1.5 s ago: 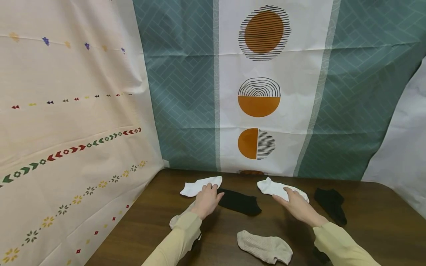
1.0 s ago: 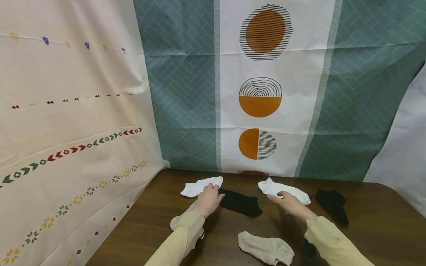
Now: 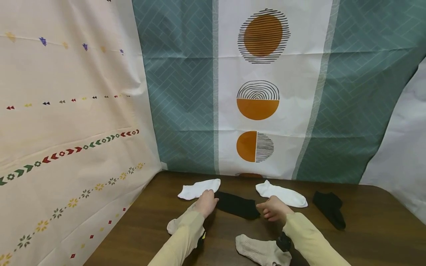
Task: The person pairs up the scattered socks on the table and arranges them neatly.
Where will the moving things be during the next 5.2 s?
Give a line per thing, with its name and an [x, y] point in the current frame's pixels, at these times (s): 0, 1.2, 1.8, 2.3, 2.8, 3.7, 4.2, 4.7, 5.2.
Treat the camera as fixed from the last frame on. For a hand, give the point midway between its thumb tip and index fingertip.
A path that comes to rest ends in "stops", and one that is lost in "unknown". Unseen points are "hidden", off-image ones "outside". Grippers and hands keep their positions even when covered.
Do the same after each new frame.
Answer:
black ankle sock: [237, 205] [241, 209] [250, 213] [259, 215] [264, 216] [271, 215] stops
left hand: [213, 199] [216, 205] [222, 207] [231, 210] [235, 211] [240, 211] [244, 207] [261, 211] [276, 214]
right hand: [259, 209] [261, 212] [267, 211] [276, 213] [281, 213] [287, 214] [297, 208] [320, 205] [325, 200]

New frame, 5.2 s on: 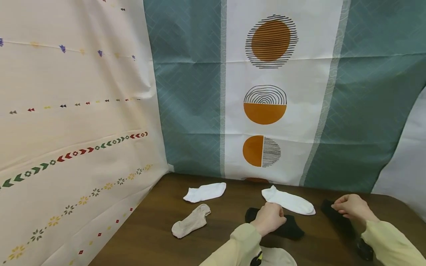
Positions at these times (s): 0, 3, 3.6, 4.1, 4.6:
black ankle sock: [341, 221] [335, 211] [327, 209] [325, 211] [316, 209]

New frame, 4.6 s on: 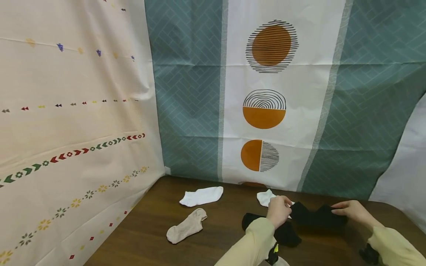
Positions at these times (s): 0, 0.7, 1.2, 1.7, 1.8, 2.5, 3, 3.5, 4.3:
black ankle sock: [317, 217] [298, 212] [298, 214] [275, 219] [274, 219] [271, 225] stops
left hand: [288, 208] [270, 203] [268, 203] [248, 208] [246, 209] [243, 215] stops
right hand: [331, 209] [318, 208] [318, 210] [300, 217] [298, 219] [294, 224] [294, 228] stops

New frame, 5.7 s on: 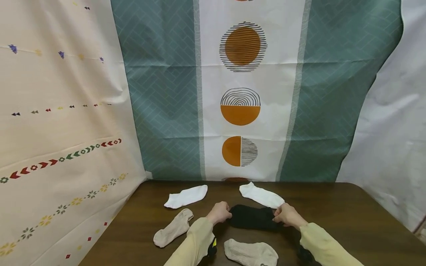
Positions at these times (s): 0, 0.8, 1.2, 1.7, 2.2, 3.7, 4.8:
black ankle sock: [253, 217] [244, 212] [234, 207] [232, 205] [235, 205] [235, 202] [233, 200]
left hand: [226, 216] [218, 210] [211, 206] [207, 204] [215, 198] [216, 202] [236, 238]
right hand: [273, 220] [263, 212] [254, 207] [250, 207] [255, 200] [253, 201] [265, 237]

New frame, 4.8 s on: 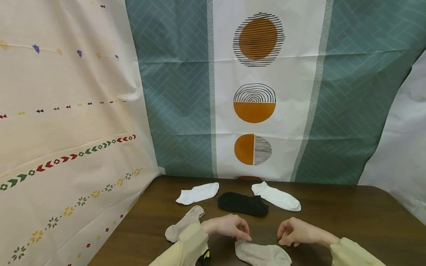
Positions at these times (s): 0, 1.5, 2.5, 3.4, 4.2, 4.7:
beige ankle sock: [264, 254] [261, 228] [261, 227] [273, 219] stops
left hand: [247, 239] [244, 219] [240, 213] [204, 213] [178, 220] [174, 225]
right hand: [278, 240] [276, 223] [277, 219] [251, 211] [226, 209] [214, 209]

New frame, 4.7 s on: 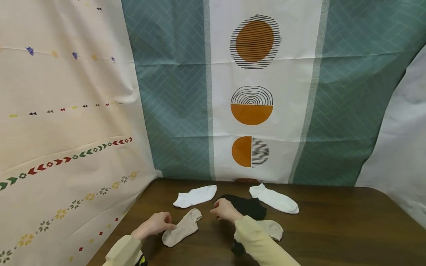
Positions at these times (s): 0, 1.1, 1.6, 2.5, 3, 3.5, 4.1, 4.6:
beige ankle sock: [182, 228] [187, 231] [188, 234] [211, 221] [229, 218] [248, 220] [260, 225] [259, 227]
left hand: [170, 227] [177, 235] [172, 237] [190, 218] [207, 212] [225, 210] [238, 215] [241, 214]
right hand: [210, 211] [199, 215] [200, 218] [230, 211] [248, 210] [267, 216] [281, 222] [281, 226]

